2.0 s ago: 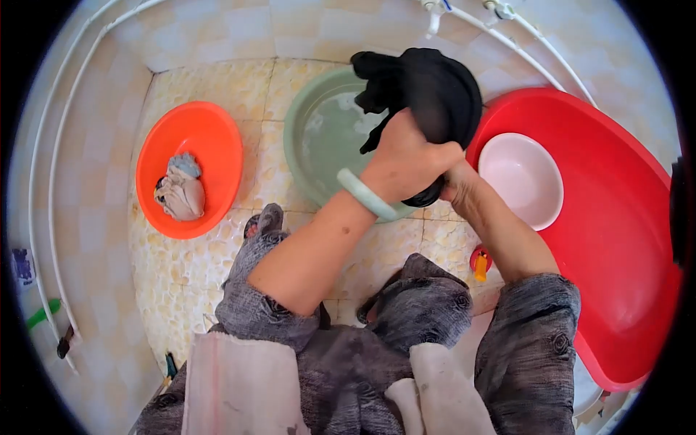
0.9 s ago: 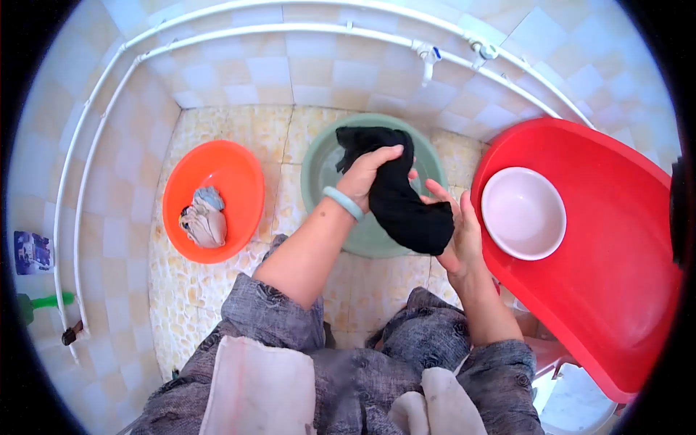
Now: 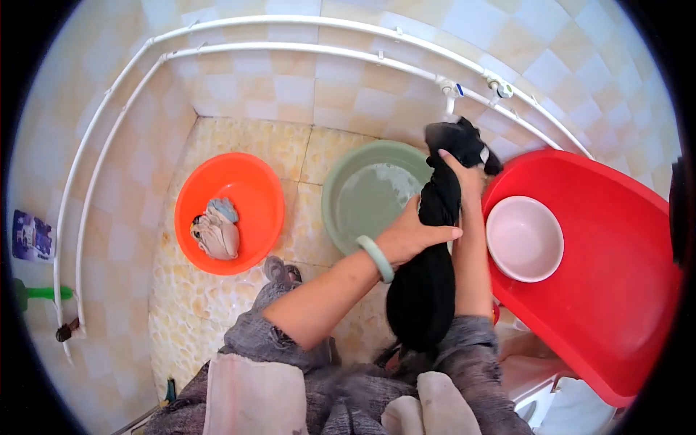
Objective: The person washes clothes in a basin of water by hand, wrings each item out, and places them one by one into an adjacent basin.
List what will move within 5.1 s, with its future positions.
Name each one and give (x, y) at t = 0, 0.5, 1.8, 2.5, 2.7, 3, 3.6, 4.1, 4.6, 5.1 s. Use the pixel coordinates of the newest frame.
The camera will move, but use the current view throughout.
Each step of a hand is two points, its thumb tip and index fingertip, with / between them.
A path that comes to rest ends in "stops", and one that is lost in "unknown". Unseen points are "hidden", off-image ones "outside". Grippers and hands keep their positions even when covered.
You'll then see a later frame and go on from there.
black garment: (433, 245) (433, 264) (444, 248) (449, 254) (452, 248) (442, 249) (432, 245) (435, 259) (449, 277) (443, 267)
left hand: (455, 225)/(442, 201) (450, 233)/(407, 194) (466, 217)/(454, 183) (454, 219)/(431, 215) (456, 204)/(438, 192) (454, 196)/(442, 180) (439, 189)/(456, 188) (463, 204)/(466, 214) (463, 219)/(447, 208) (463, 222)/(461, 197)
right hand: (444, 149)/(445, 145) (422, 184)/(429, 167) (451, 158)/(444, 164) (423, 186)/(433, 163) (434, 178)/(431, 176) (437, 177)/(434, 184) (493, 202)/(463, 169) (446, 169)/(431, 154) (428, 193)/(438, 195) (431, 173)/(435, 177)

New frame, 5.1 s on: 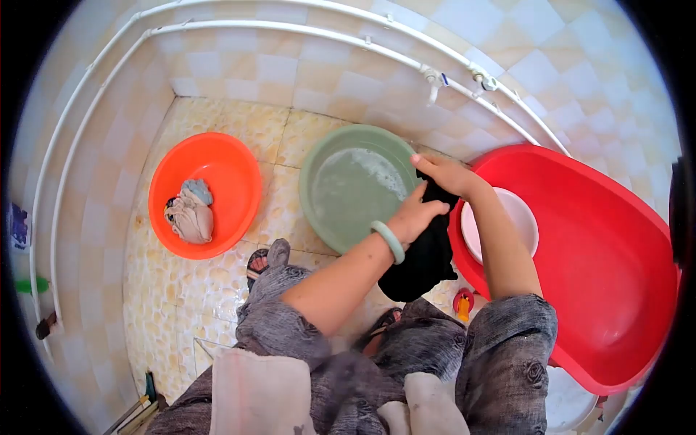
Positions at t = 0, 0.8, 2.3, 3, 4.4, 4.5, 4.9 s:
black garment: (424, 250) (398, 237) (433, 270) (433, 272) (435, 255) (439, 250) (423, 260)
left hand: (446, 206)/(442, 182) (408, 183)/(437, 174) (434, 206)/(431, 196) (477, 231)/(474, 237) (453, 217)/(450, 192) (457, 210)/(461, 191) (442, 212)/(469, 228)
right hand: (415, 157)/(417, 162) (479, 176)/(448, 164) (387, 190)/(395, 188) (449, 223)/(440, 166) (448, 148)/(430, 163) (489, 141)/(452, 149) (537, 153)/(477, 133)

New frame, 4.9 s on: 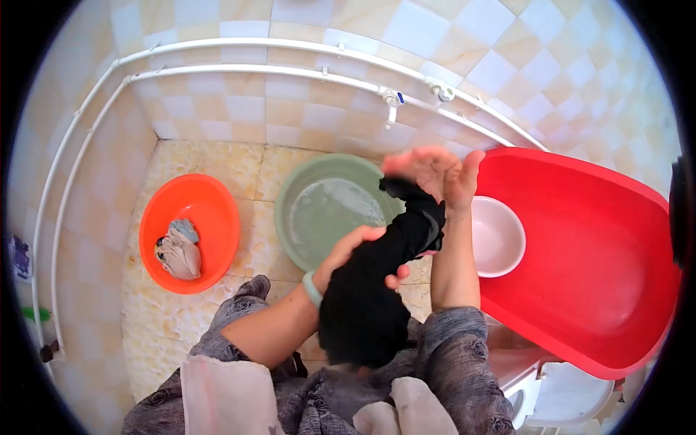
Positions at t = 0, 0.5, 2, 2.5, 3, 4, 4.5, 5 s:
black garment: (372, 277) (359, 267) (412, 274) (403, 283) (387, 323) (345, 381) (432, 387) (438, 320)
left hand: (384, 230)/(418, 241) (366, 211)/(390, 214) (404, 216)/(402, 206) (378, 217)/(384, 203) (436, 287)/(438, 234) (299, 342)/(326, 321) (426, 433)/(445, 402) (394, 334)/(408, 324)
right hand: (484, 153)/(412, 147) (436, 197)/(398, 173) (354, 204)/(365, 200) (354, 212)/(363, 199) (415, 260)/(423, 235) outside (477, 364)/(466, 345) (389, 233)/(384, 236)

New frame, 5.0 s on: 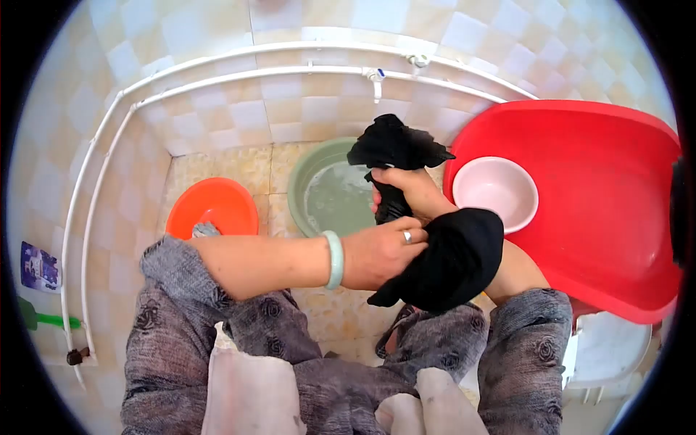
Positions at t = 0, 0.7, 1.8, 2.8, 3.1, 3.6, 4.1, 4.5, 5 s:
black garment: (440, 250) (406, 218) (402, 297) (349, 330) (346, 311) (393, 313) (409, 240) (414, 264) (392, 265)
left hand: (400, 271)/(412, 259) (386, 232)/(391, 225) (406, 313)/(423, 296) (329, 300)/(376, 294) (326, 265)/(357, 260) (429, 269)/(423, 249) (393, 174)/(398, 182) (398, 187)/(401, 189) (397, 202)/(381, 182)
right hand: (376, 173)/(374, 178) (362, 178)/(362, 185) (459, 218)/(437, 197) (433, 195)/(376, 175) (426, 228)/(380, 210) (412, 183)/(408, 193) (342, 162)/(348, 161) (343, 179)/(351, 178) (351, 167)/(372, 169)

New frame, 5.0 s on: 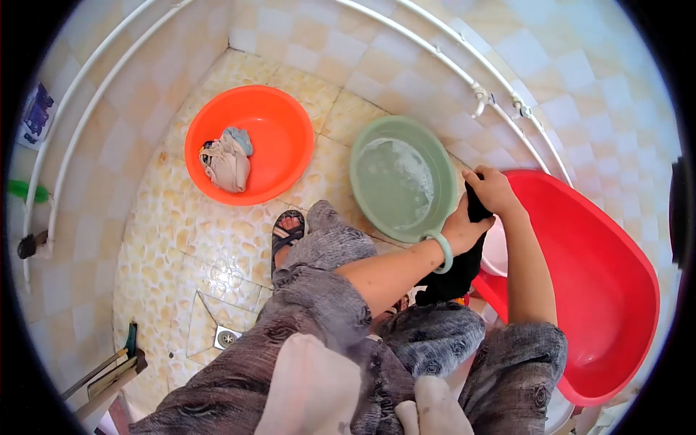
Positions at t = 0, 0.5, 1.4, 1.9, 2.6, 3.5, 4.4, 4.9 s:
black garment: (459, 264) (424, 288) (360, 291) (447, 267) (474, 189) (488, 172) (266, 108) (253, 150)
left hand: (494, 219)/(480, 194) (491, 271)/(486, 290) (479, 298)/(472, 302) (472, 223)/(469, 206) (469, 241)/(491, 192) (393, 141)/(375, 106) (156, 284)/(158, 273) (199, 245)/(201, 235)
right hand: (470, 170)/(475, 179) (527, 264)/(506, 230) (514, 274)/(503, 261) (455, 173)/(459, 178) (515, 219)/(501, 193) (564, 175)/(565, 162) (294, 71)/(311, 62) (453, 225)/(454, 216)

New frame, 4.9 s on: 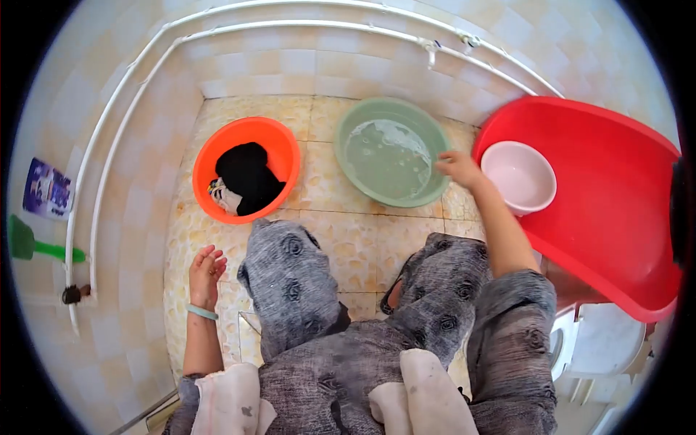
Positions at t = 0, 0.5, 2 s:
left hand: (211, 253)/(213, 246) (304, 155)/(301, 153) (210, 221)/(207, 231)
right hand: (435, 168)/(437, 160) (452, 199)/(456, 200) (453, 186)/(452, 183)

